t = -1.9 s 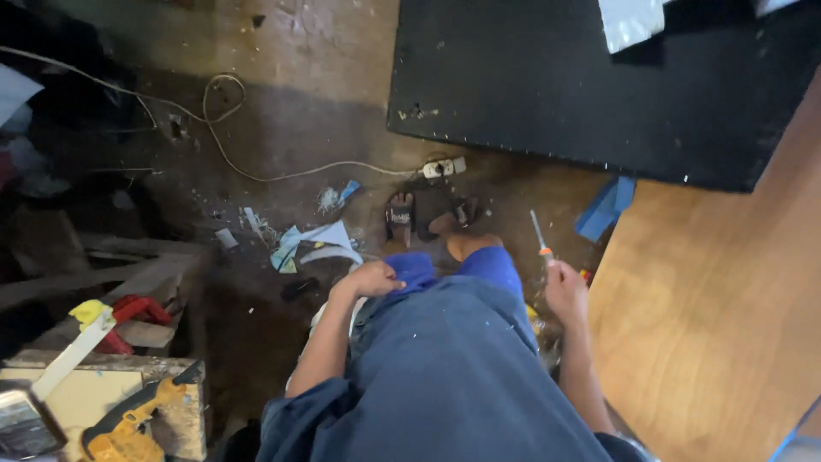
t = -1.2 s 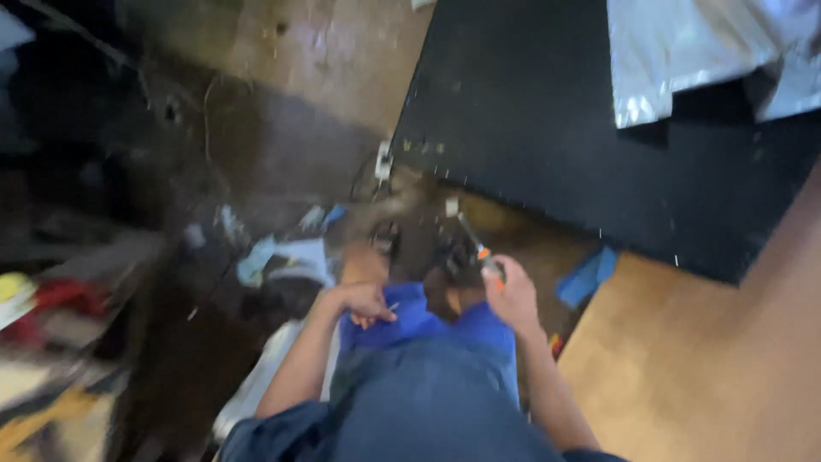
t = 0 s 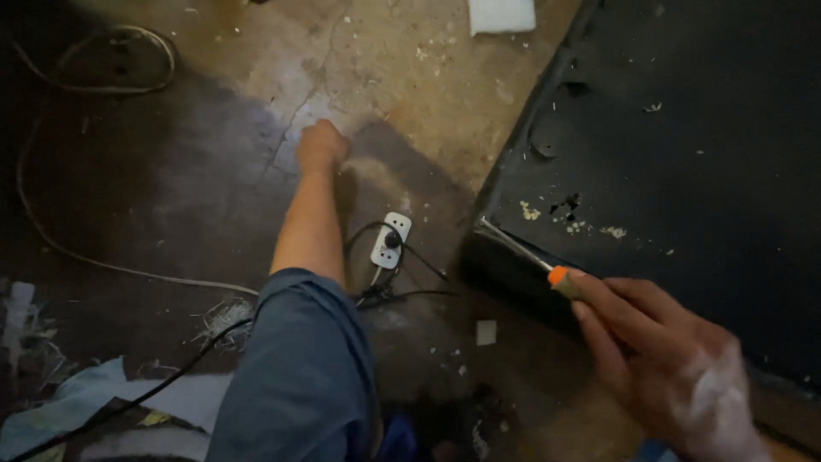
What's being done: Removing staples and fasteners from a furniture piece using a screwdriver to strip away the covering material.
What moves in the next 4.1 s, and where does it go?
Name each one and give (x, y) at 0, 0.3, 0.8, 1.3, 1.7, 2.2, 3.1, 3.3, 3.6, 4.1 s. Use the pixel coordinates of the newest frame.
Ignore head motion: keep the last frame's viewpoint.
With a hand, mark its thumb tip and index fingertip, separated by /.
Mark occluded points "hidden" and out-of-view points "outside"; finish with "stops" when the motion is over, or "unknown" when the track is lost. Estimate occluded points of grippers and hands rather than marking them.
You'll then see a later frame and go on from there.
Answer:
screwdriver with orange and gray handle: (555, 275) (547, 274) (470, 280) (655, 379) (672, 376) (645, 362) (631, 346) (646, 374) (698, 396) (686, 375)
left hand: (341, 141)/(327, 135) (338, 149)/(324, 146) (359, 156)/(351, 169) (389, 164)/(371, 168) (382, 163)/(369, 166) (384, 167)/(376, 168) (391, 166)/(378, 175) (400, 169)/(381, 177) (385, 171)/(366, 182) (387, 172)/(374, 178)
right hand: (583, 306)/(566, 279) (577, 311)/(561, 277) (476, 309)/(481, 285) (661, 427)/(683, 395) (687, 407)/(683, 399) (663, 404)/(672, 369) (664, 366)/(633, 346) (652, 388)/(632, 375) (695, 421)/(719, 417) (721, 406)/(700, 395)

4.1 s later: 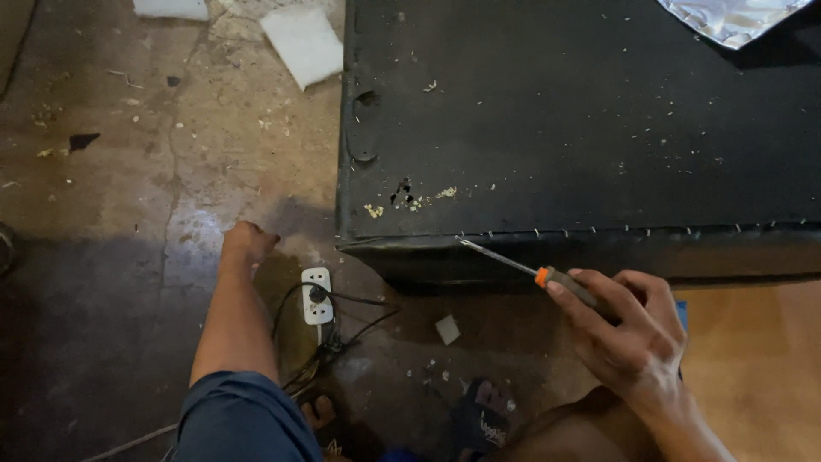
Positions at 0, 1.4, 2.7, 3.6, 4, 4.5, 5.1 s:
screwdriver with orange and gray handle: (541, 276) (539, 278) (575, 275) (563, 267) (599, 281) (623, 290) (621, 275)
left hand: (272, 239)/(261, 251) (279, 235)/(268, 246) (279, 232)/(265, 252) (282, 232)/(267, 252) (252, 233)/(231, 243) (274, 225)/(261, 243) (275, 226)/(265, 246)
right hand: (578, 285)/(554, 286) (552, 302)/(558, 286) (589, 291)/(589, 284) (592, 264)/(571, 261) (614, 309)/(622, 287) (640, 310)/(649, 294) (648, 294)/(643, 269)

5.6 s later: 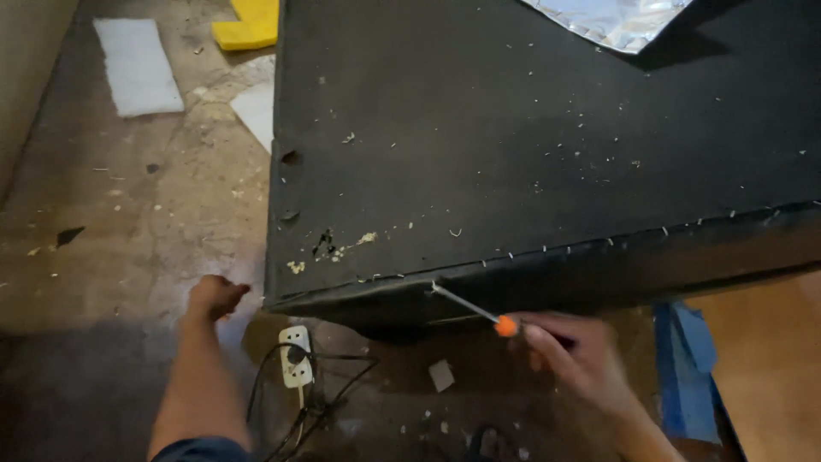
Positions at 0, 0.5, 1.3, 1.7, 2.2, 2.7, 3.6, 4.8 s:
screwdriver with orange and gray handle: (504, 325) (563, 311) (538, 301) (554, 352) (590, 360) (560, 297) (585, 307) (620, 313)
left hand: (250, 286)/(235, 306) (249, 284)/(239, 302) (252, 280)/(240, 299) (230, 293)/(220, 311) (238, 288)/(228, 307) (238, 288)/(226, 303) (238, 287)/(226, 309) (222, 292)/(215, 310)
right hand: (530, 327)/(506, 321) (583, 328)/(589, 317) (564, 301)/(527, 303) (580, 354)/(558, 335) (619, 388)/(610, 354) (585, 315)/(590, 293) (613, 330)/(616, 310) (650, 335)/(638, 318)

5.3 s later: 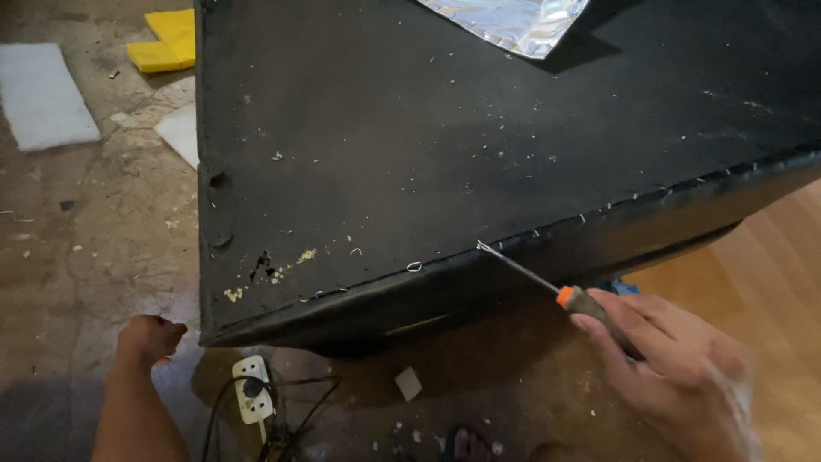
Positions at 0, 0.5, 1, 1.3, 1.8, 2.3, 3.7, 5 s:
screwdriver with orange and gray handle: (563, 295) (539, 298) (486, 316) (566, 370) (562, 295) (562, 280) (568, 277) (622, 268)
left hand: (181, 329)/(170, 346) (192, 319)/(184, 339) (165, 331)/(152, 354) (162, 338)/(148, 361) (179, 331)/(170, 343) (174, 331)/(168, 346) (479, 248)/(492, 201) (423, 220)/(407, 181)
right hand: (586, 312)/(595, 299) (561, 322)/(550, 299) (514, 323)/(483, 307) (597, 403)/(574, 371) (588, 324)/(590, 300) (596, 315)/(590, 275) (604, 278)/(573, 272) (648, 290)/(651, 261)

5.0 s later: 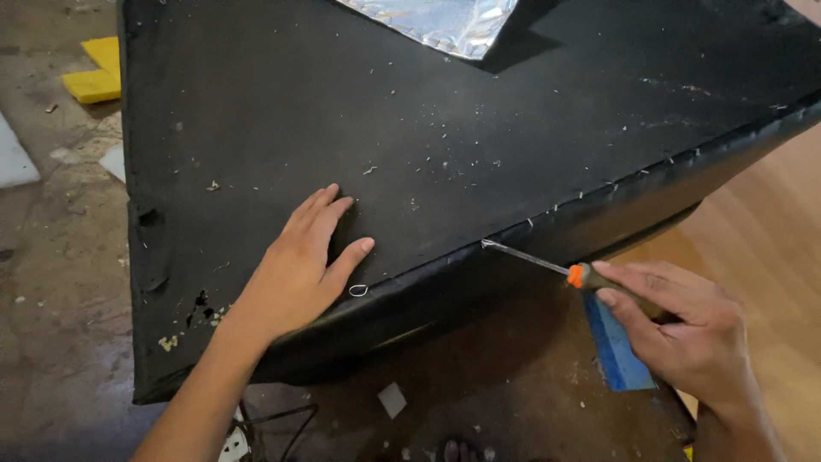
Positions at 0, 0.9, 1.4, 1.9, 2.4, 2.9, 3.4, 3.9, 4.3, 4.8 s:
screwdriver with orange and gray handle: (575, 275) (630, 271) (633, 241) (632, 237) (622, 244) (559, 288) (633, 266) (628, 258) (559, 294) (658, 252)
right hand: (602, 296)/(602, 265) (640, 278)/(652, 263) (640, 258)/(657, 235) (650, 252)/(655, 222) (632, 260)/(637, 231) (574, 291)/(546, 293) (642, 290)/(648, 263) (654, 265)/(632, 269) (574, 290)/(565, 322) (664, 266)/(680, 253)

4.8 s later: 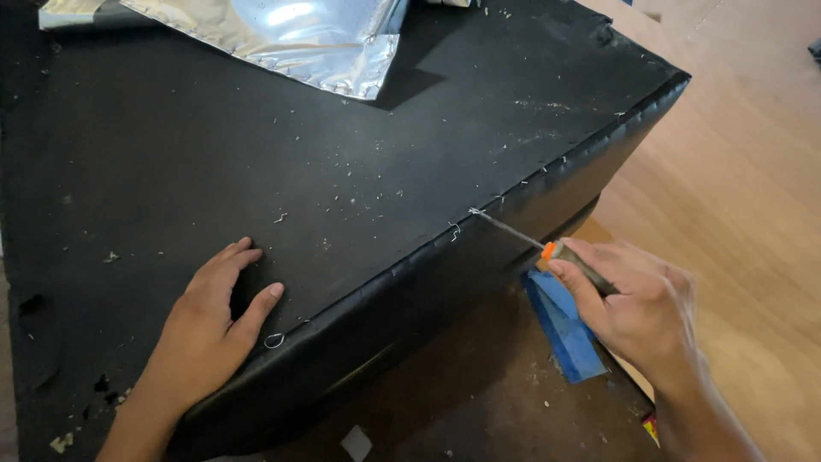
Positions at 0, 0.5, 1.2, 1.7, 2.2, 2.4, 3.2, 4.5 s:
screwdriver with orange and gray handle: (546, 250) (533, 244) (537, 371) (575, 236) (568, 241) (572, 245) (570, 215) (588, 215)
left hand: (275, 288)/(261, 252) (279, 289)/(263, 254) (465, 405)/(479, 390) (382, 338)/(339, 252) (366, 337)/(326, 248) (366, 330)/(332, 255) (310, 235)/(301, 250) (303, 268)/(309, 281)
right hand: (553, 262)/(564, 249) (541, 234)/(530, 268) (554, 387)/(539, 349) (577, 253)/(590, 232) (576, 262)/(583, 239) (579, 266)/(582, 243) (587, 220)/(570, 211) (614, 238)/(601, 199)

